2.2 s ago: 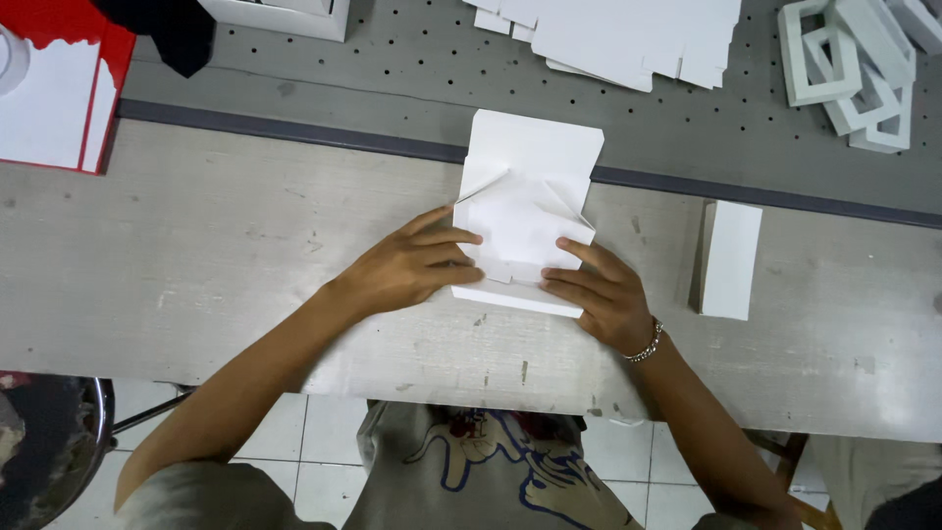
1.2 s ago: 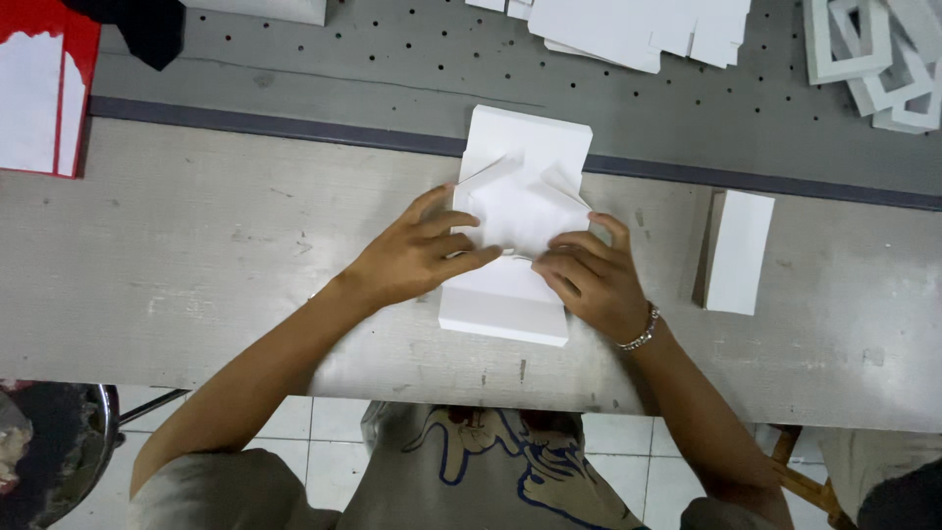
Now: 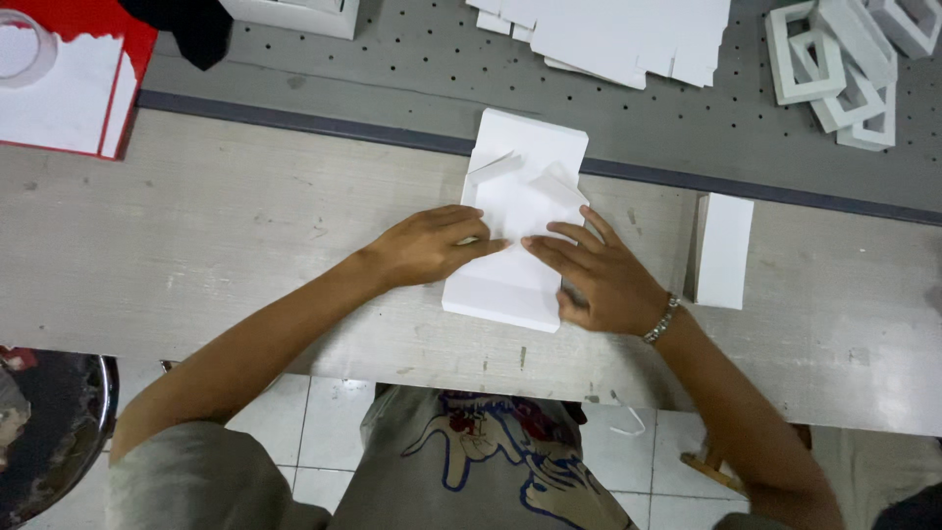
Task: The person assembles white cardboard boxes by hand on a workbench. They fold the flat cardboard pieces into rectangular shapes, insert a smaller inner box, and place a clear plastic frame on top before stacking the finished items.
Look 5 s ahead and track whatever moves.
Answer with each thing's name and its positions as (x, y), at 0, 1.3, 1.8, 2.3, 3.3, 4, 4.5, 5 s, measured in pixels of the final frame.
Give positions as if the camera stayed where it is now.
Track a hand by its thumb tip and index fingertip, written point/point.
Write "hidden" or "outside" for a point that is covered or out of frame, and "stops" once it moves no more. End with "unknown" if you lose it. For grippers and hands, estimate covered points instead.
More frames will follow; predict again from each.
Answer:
white folding cardboard box: (517, 225) (526, 191) (528, 194) (528, 224) stops
left hand: (482, 246)/(501, 242) (472, 240)/(481, 221) (466, 244)/(466, 191) (485, 244)/(492, 241) (502, 240)/(518, 245) (503, 245)/(519, 250) (493, 247)/(517, 249) (493, 246)/(517, 248)
right hand: (560, 290)/(527, 244) (537, 253)/(548, 227) (577, 240)/(587, 207) (544, 268)/(541, 260) (547, 251)/(542, 252) (546, 252)/(539, 251) (572, 267)/(547, 251) (582, 295)/(544, 250)

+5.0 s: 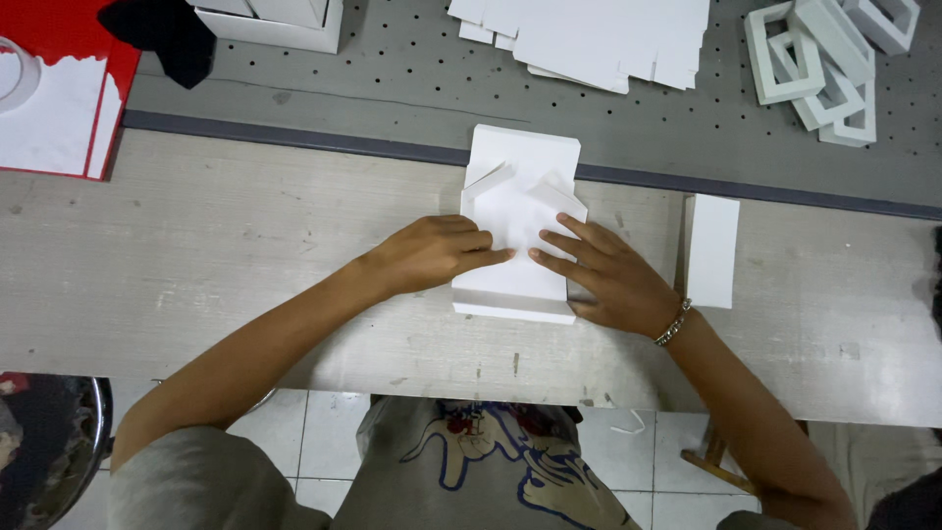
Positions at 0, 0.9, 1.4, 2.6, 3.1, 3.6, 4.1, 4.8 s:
left hand: (481, 254)/(505, 255) (469, 268)/(490, 218) (481, 264)/(476, 245) (480, 254)/(502, 260) (490, 255)/(500, 259) (494, 263)/(506, 265) stops
right hand: (572, 299)/(532, 256) (560, 248)/(582, 235) (536, 266)/(539, 251) (545, 274)/(538, 260) (545, 267)/(538, 255) (538, 269)/(530, 265) (534, 258)/(527, 255) (533, 260)/(525, 260)

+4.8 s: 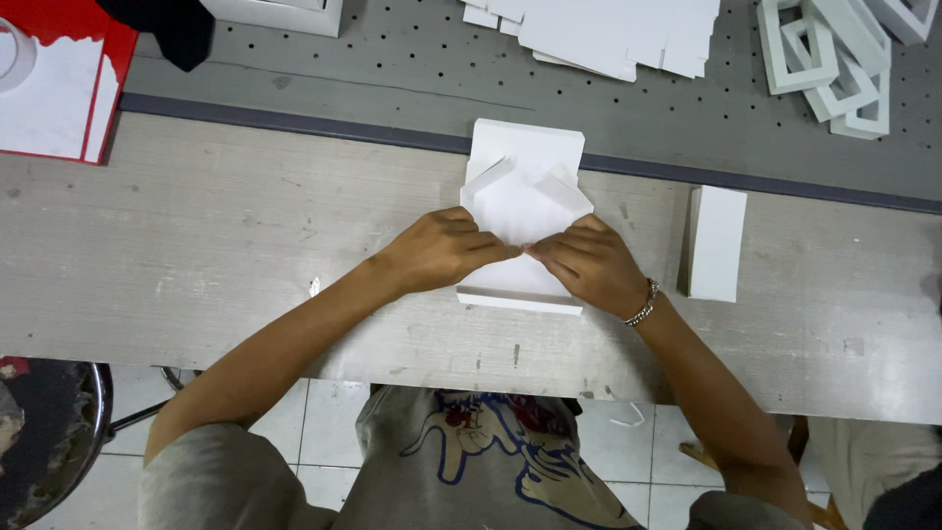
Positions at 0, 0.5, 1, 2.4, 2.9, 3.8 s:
white folding cardboard box: (523, 221) (524, 221) (522, 222) (527, 206) (531, 199) (537, 210)
left hand: (499, 251)/(510, 254) (497, 252)/(507, 258) (447, 266)/(510, 248) (485, 257)/(474, 239) (512, 257)/(530, 251) (535, 290)/(532, 282)
right hand: (535, 252)/(528, 252) (539, 262)/(531, 262) (589, 304)/(532, 250) (534, 265)/(551, 252) (533, 275)/(551, 256) (562, 263)/(554, 252)

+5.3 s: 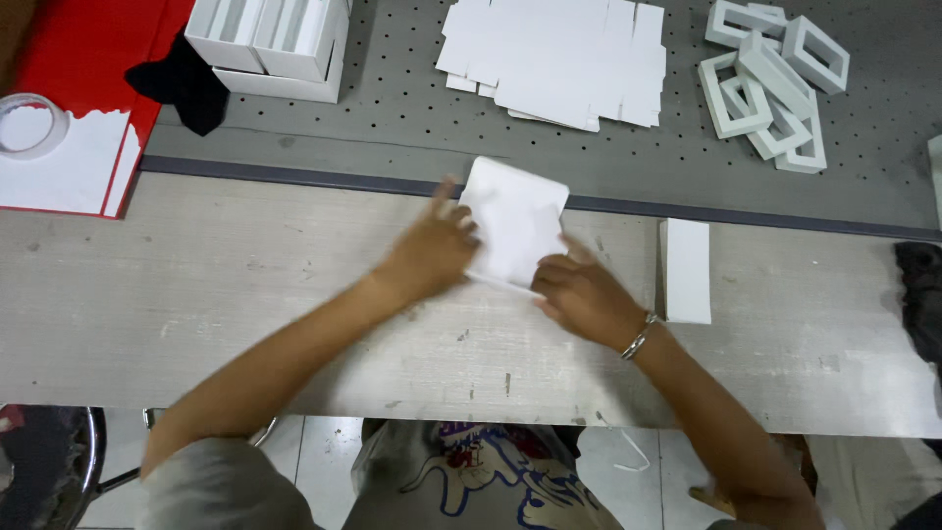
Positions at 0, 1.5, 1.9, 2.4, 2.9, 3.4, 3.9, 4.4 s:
white folding cardboard box: (514, 231) (500, 244) (517, 257) (491, 291) (480, 299) stops
left hand: (467, 275)/(472, 245) (501, 337)/(500, 311) (449, 290)/(471, 275) (437, 317)/(437, 311) (457, 293)/(458, 287) (458, 288)/(469, 289) (459, 284)/(466, 290) (453, 293)/(466, 288)
right hand: (539, 302)/(532, 289) (506, 317)/(510, 305) (556, 308)/(553, 302) (534, 314)/(513, 280) (505, 295)/(501, 293) (506, 291)/(501, 286) (507, 295)/(502, 294) (522, 313)/(503, 289)

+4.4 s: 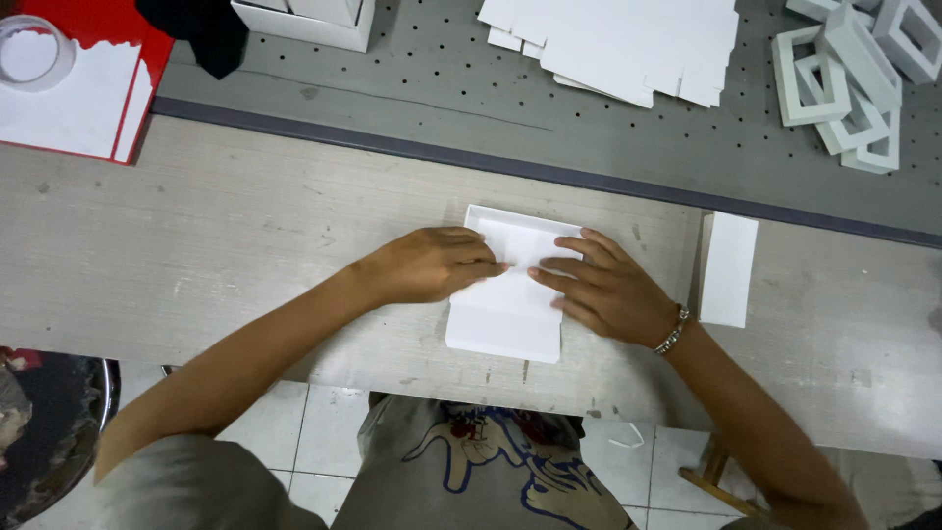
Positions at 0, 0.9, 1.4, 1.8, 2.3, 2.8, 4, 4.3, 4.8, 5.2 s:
white folding cardboard box: (514, 278) (526, 246) (532, 239) (531, 237) (522, 234) (529, 236) (535, 240) (533, 245) (543, 258) (549, 263)
left hand: (482, 275)/(496, 270) (465, 268)/(504, 244) (474, 259)/(482, 250) (480, 255)/(477, 250) (504, 277)/(517, 270) (508, 263)/(512, 268) (506, 270)/(507, 264) (475, 274)/(489, 260) (497, 297)/(499, 288) (503, 296)/(509, 301)
right hand: (552, 301)/(534, 275) (569, 267)/(578, 236) (553, 279)/(557, 257) (542, 277)/(554, 270) (534, 276)/(546, 272) (559, 282)/(549, 266) (540, 314)/(559, 304) (569, 280)/(560, 266) (506, 311)/(517, 304) (519, 318)/(534, 309)

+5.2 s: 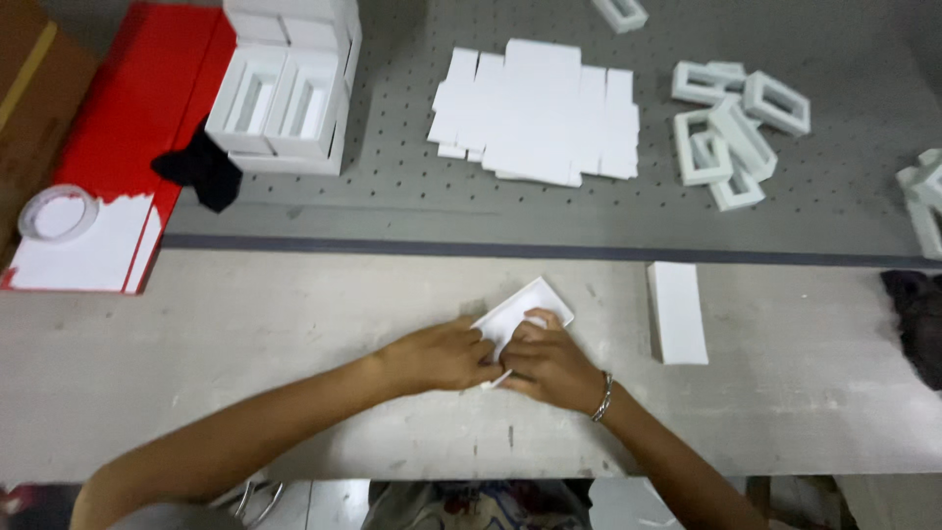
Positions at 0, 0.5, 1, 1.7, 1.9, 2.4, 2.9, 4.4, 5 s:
white folding cardboard box: (514, 328) (521, 334) (498, 330) (493, 333) (497, 329) (505, 332) (491, 331) (555, 348) (551, 347)
white rectangular cardboard insert: (680, 312) (680, 312) (680, 312) (680, 312) (680, 312) (680, 312) (675, 302) (558, 348) (563, 350)
left hand: (478, 365)/(483, 369) (491, 370)/(494, 378) (477, 419)/(484, 375) (486, 415)/(484, 367) (478, 415)/(479, 377) (487, 380)/(479, 348) (470, 375)/(468, 324) (514, 389)/(532, 324) (542, 356)/(567, 359)
right hand: (493, 383)/(507, 373) (499, 383)/(513, 382) (485, 394)/(500, 374) (482, 388)/(493, 375) (480, 388)/(493, 374) (594, 318)/(605, 288) (676, 327)/(706, 313) (579, 340)/(595, 324) (590, 341)/(592, 325)

